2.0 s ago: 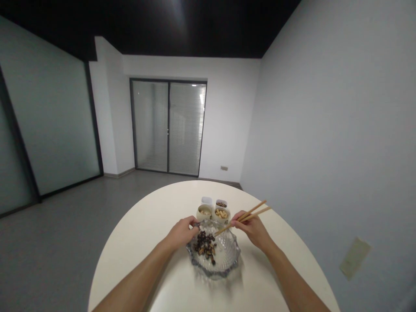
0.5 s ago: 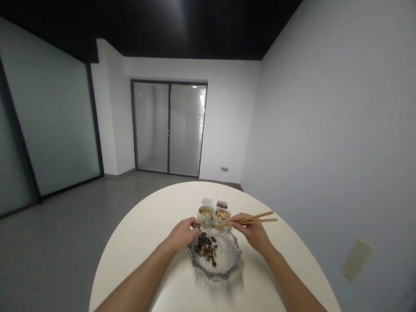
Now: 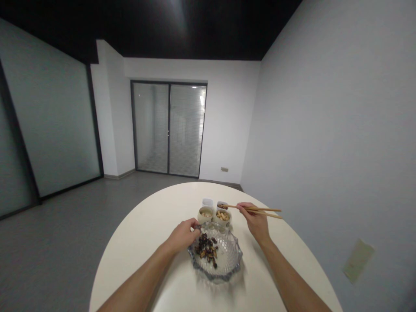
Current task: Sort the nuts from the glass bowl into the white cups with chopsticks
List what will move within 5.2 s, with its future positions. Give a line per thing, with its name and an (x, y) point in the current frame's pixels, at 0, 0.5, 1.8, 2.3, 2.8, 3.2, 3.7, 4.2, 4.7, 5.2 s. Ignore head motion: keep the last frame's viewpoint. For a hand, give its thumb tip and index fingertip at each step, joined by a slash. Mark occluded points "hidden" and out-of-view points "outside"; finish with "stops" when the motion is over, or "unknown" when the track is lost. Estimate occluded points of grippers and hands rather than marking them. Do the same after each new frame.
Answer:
pair of wooden chopsticks: (254, 211) (228, 200) (233, 223) (231, 225) (236, 238) (238, 236) (236, 236) (236, 235) (242, 231) (240, 233)
small dark nut: (211, 214) (208, 202) hidden hidden hidden hidden hidden hidden hidden hidden
right hand: (238, 206)/(237, 206) (217, 199)/(217, 200) (220, 226)/(221, 227) (217, 230)/(219, 231) (217, 237)/(221, 242) (220, 229)/(229, 241) (220, 230)/(229, 241) (220, 229)/(231, 241) (226, 224)/(235, 239) (225, 227)/(233, 242)

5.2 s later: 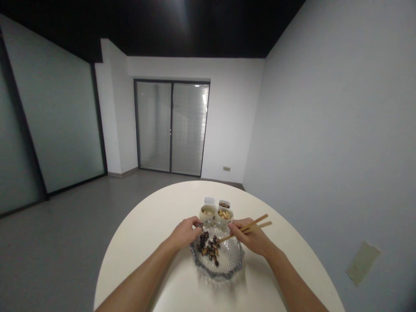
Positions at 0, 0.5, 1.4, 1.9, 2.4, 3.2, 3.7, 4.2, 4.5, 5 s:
pair of wooden chopsticks: (243, 231) (244, 230) (266, 224) (244, 204) (233, 203) (251, 232) stops
right hand: (228, 224)/(235, 239) (229, 224)/(236, 240) (249, 211)/(242, 222) (234, 193)/(230, 202) (224, 195)/(225, 205) (237, 222)/(239, 237) (235, 224)/(240, 241) stops

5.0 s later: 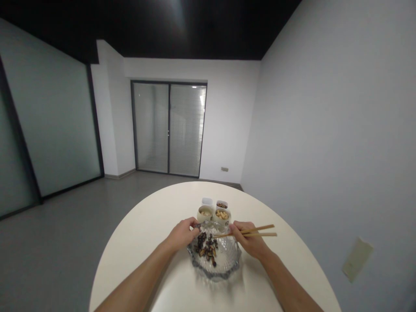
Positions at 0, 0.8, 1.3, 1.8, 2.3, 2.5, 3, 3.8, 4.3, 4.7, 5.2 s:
pair of wooden chopsticks: (244, 232) (246, 231) (245, 233) (245, 232) (243, 234) (243, 235) (250, 227) (247, 206) (242, 223) (237, 228) (236, 230)
small brown nut: hidden hidden hidden hidden hidden hidden (215, 233) (223, 203) hidden hidden hidden
right hand: (230, 225)/(237, 240) (231, 225)/(238, 240) (230, 226)/(238, 241) (229, 226)/(235, 240) (228, 227)/(233, 243) (228, 228)/(234, 245) (237, 218)/(235, 234) (238, 197)/(235, 206) (232, 212)/(230, 228) (224, 222)/(226, 238) (222, 224)/(225, 239)

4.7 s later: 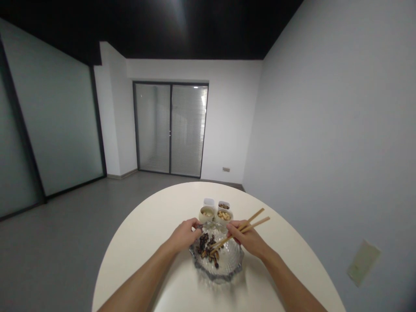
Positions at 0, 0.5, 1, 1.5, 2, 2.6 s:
pair of wooden chopsticks: (239, 231) (238, 232) (236, 233) (233, 234) (233, 234) (245, 215)
right hand: (226, 224)/(228, 240) (224, 226)/(228, 241) (221, 228)/(224, 241) (218, 229)/(221, 241) (219, 228)/(224, 243) (233, 207)/(229, 218)

